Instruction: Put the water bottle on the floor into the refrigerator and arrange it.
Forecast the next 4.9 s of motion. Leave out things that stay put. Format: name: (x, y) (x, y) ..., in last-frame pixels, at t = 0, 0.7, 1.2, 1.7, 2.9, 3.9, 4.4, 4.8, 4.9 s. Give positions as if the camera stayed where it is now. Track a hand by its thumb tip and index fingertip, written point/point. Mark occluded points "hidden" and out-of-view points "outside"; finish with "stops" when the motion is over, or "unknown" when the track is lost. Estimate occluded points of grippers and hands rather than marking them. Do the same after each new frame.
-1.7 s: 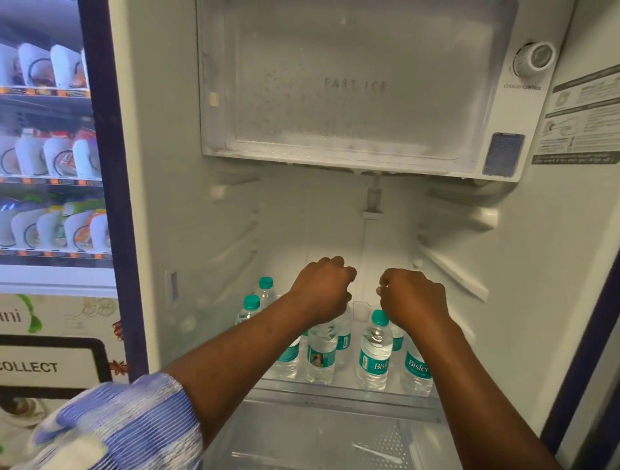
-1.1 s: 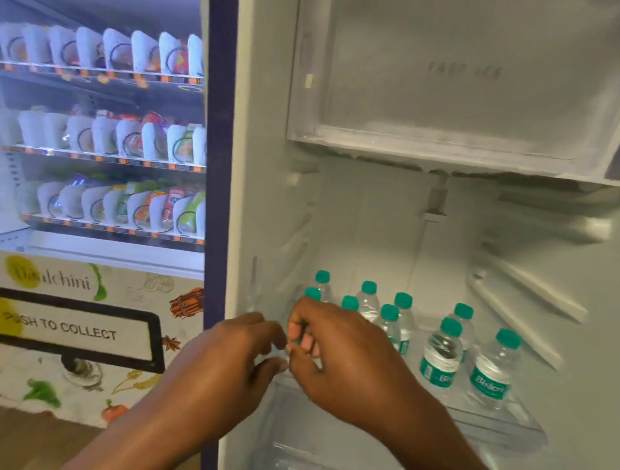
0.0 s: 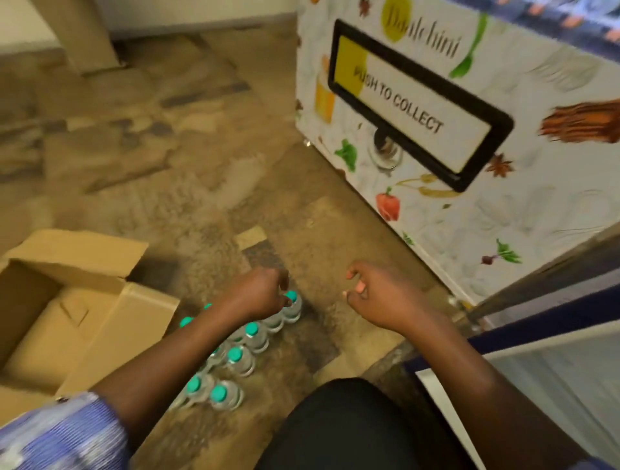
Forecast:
small water bottle with teal cap: (273, 321) (297, 335) (352, 339) (456, 354) hidden hidden hidden hidden hidden
small water bottle with teal cap: (292, 306) (292, 306) (294, 308) (386, 323) hidden outside outside stops
left hand: (288, 302)/(284, 288) (304, 328)/(299, 315) (287, 312)/(297, 284) (390, 314)/(387, 298) unknown
right hand: (341, 291)/(345, 276) (311, 353)/(315, 311) (336, 350)/(349, 322) (432, 350)/(458, 312) unknown

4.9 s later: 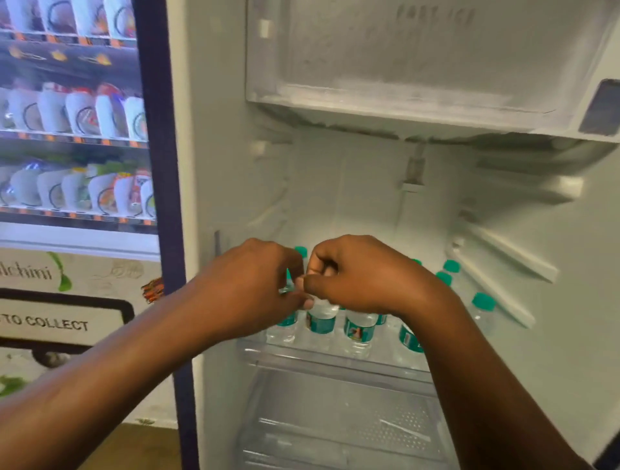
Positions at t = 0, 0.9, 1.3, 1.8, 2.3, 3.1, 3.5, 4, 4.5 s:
small water bottle with teal cap: outside outside outside outside outside outside (294, 361) (370, 193) (344, 232)
small water bottle with teal cap: outside outside outside outside outside outside (236, 365) (335, 209) (314, 244)
left hand: (316, 301)/(307, 283) outside outside outside outside outside/(97, 459) (260, 336)/(279, 301) (342, 186)/(352, 169) (316, 225)/(321, 219)
right hand: (295, 278)/(310, 283) outside outside outside outside outside/(135, 449) (259, 370)/(285, 312) (346, 188)/(374, 158) (329, 232)/(347, 208)

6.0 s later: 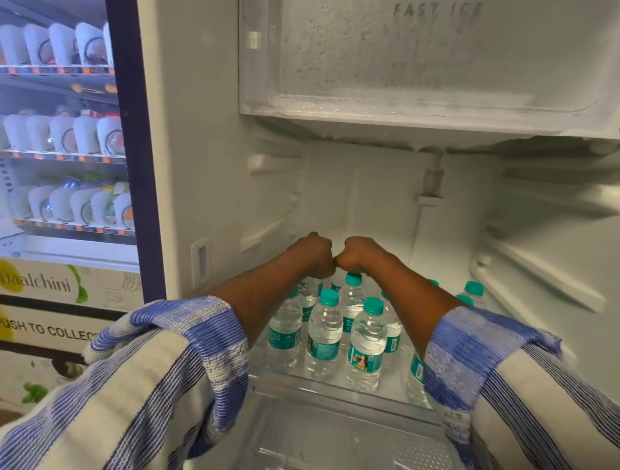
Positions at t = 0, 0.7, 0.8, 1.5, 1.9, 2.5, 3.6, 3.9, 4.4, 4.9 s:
small water bottle with teal cap: (339, 278) (345, 265) stops
small water bottle with teal cap: (310, 285) (313, 260) stops
small water bottle with teal cap: outside outside outside outside outside outside outside outside (406, 374) (467, 224)
small water bottle with teal cap: hidden hidden hidden outside outside outside outside outside (349, 368) (414, 228)
left hand: (329, 261)/(328, 242) (256, 295)/(270, 286) (223, 326)/(232, 317) outside outside outside outside outside (381, 343)/(367, 327) (438, 194)/(424, 180)
right hand: (334, 259)/(346, 255) (260, 293)/(267, 293) (225, 324)/(233, 326) outside outside outside outside outside/(250, 449) (383, 353)/(412, 321) (447, 201)/(475, 189)

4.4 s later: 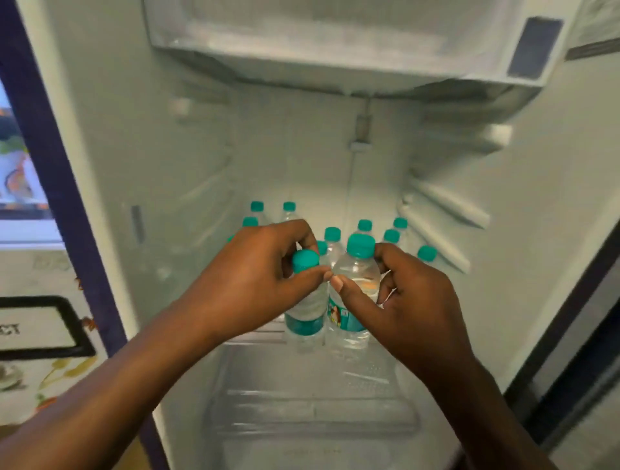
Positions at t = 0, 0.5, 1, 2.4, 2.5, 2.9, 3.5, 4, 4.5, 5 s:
small water bottle with teal cap: (353, 293) (391, 164) (350, 195) (336, 217) stops
small water bottle with teal cap: (306, 296) (350, 170) (325, 214) (313, 216) stops
left hand: (331, 271)/(318, 260) (372, 134)/(359, 121) (336, 194)/(332, 184) (326, 206)/(317, 193) (323, 206)/(314, 193) (245, 272)/(255, 258) outside outside outside outside
right hand: (334, 279)/(355, 251) (380, 141)/(402, 129) (343, 187)/(357, 168) (321, 197)/(331, 190) (315, 197)/(320, 188) (249, 269)/(261, 267) outside outside outside outside

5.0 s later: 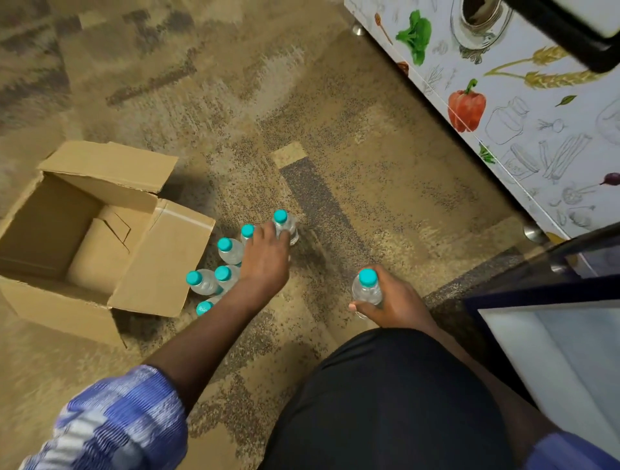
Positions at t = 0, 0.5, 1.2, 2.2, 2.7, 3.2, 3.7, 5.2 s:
small water bottle with teal cap: (366, 293) (456, 284) hidden hidden hidden hidden hidden hidden
small water bottle with teal cap: (271, 247) (367, 268) hidden hidden hidden hidden hidden hidden
left hand: (281, 253)/(282, 231) (365, 260)/(370, 246) unknown
right hand: (350, 304)/(362, 276) (428, 289)/(453, 257) unknown

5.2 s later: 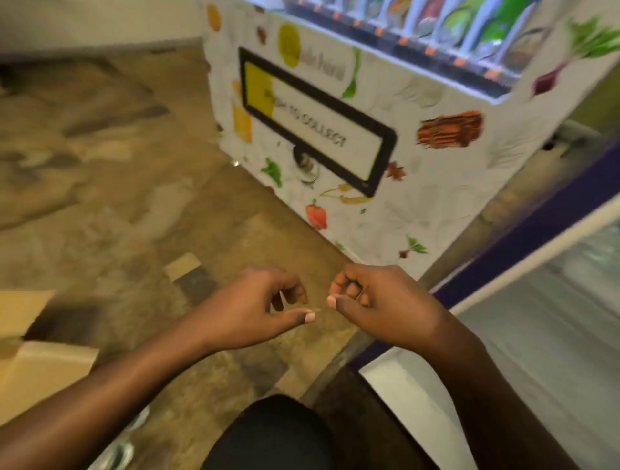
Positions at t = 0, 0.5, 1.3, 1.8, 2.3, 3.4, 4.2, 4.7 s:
small water bottle with teal cap: hidden (102, 413) (103, 417) (226, 372) (277, 351) hidden outside outside
small water bottle with teal cap: hidden (170, 342) (170, 342) (170, 342) (177, 343) outside outside outside
left hand: (316, 315)/(305, 306) (166, 384)/(162, 359) (122, 408)/(126, 389) (228, 362)/(224, 349) (189, 345)/(196, 333) outside outside outside
right hand: (328, 297)/(332, 295) (246, 343)/(250, 342) (233, 391)/(232, 389) (224, 398)/(225, 362) (264, 373)/(275, 336) outside outside outside

